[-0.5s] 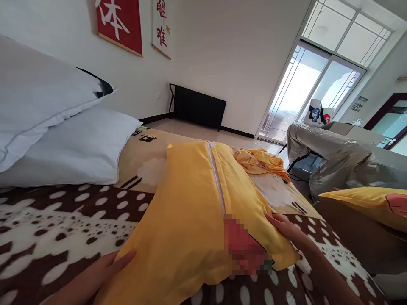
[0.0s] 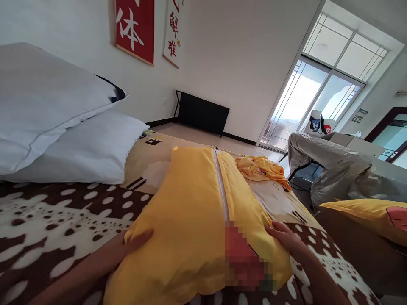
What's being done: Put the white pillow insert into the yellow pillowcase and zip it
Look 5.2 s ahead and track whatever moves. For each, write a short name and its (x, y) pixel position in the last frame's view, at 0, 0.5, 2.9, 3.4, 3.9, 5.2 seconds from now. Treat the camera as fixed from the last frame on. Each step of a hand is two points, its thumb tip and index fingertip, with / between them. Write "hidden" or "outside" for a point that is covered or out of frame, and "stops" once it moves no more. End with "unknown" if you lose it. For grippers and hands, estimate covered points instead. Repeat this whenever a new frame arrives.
yellow pillowcase with white insert: (202, 220) (208, 191) (184, 212) (185, 206) (196, 215) (206, 205)
left hand: (153, 221)/(156, 229) (177, 143)/(177, 151) unknown

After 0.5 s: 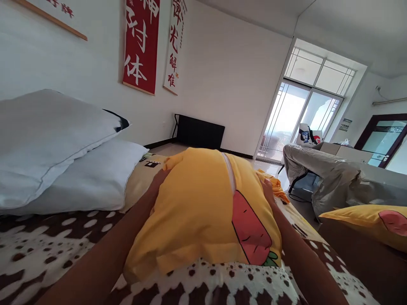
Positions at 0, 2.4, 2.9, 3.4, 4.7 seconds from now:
yellow pillowcase with white insert: (207, 208) (184, 232) (185, 225) (197, 234) (206, 222)

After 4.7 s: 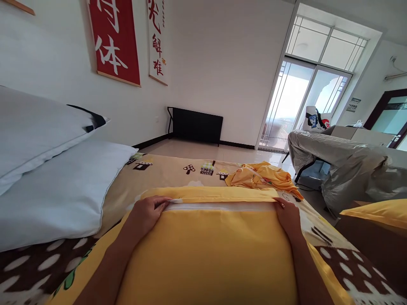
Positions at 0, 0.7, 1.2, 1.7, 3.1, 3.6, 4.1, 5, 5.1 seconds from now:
yellow pillowcase with white insert: (207, 246) (212, 187) (209, 193) (211, 189) (182, 232) (188, 237) (180, 244) (174, 243) (174, 243)
left hand: (169, 200)/(172, 200) (152, 190)/(156, 193) (158, 199)/(160, 202) (154, 197)/(158, 197) unknown
right hand: (277, 202)/(273, 199) (293, 201)/(289, 205) (280, 206)/(278, 206) (282, 200)/(282, 199) (266, 205)/(266, 210) (273, 207)/(271, 214) (272, 215)/(275, 224) (263, 216)/(269, 227) (263, 216)/(269, 229)

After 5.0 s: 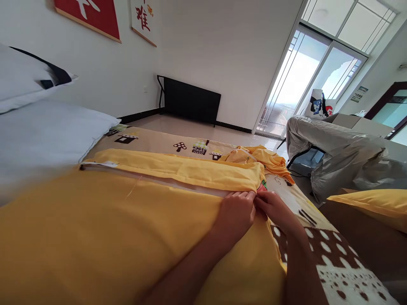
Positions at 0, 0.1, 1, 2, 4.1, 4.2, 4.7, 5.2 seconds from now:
yellow pillowcase with white insert: (149, 225) (150, 224) (149, 223) (150, 224) (219, 187) (214, 189) (201, 191) (202, 189)
left hand: (252, 204)/(255, 203) (251, 205)/(255, 204) (251, 201)/(252, 198) (257, 205)/(259, 209) (159, 175)/(152, 191) (157, 183)/(145, 195) (151, 192)/(146, 211) (153, 187)/(140, 205)
right hand: (253, 200)/(258, 211) (253, 200)/(258, 213) (255, 195)/(252, 199) (260, 200)/(258, 199) (305, 184)/(306, 181) (303, 184)/(306, 178) (155, 212)/(146, 214) (199, 207)/(203, 214)

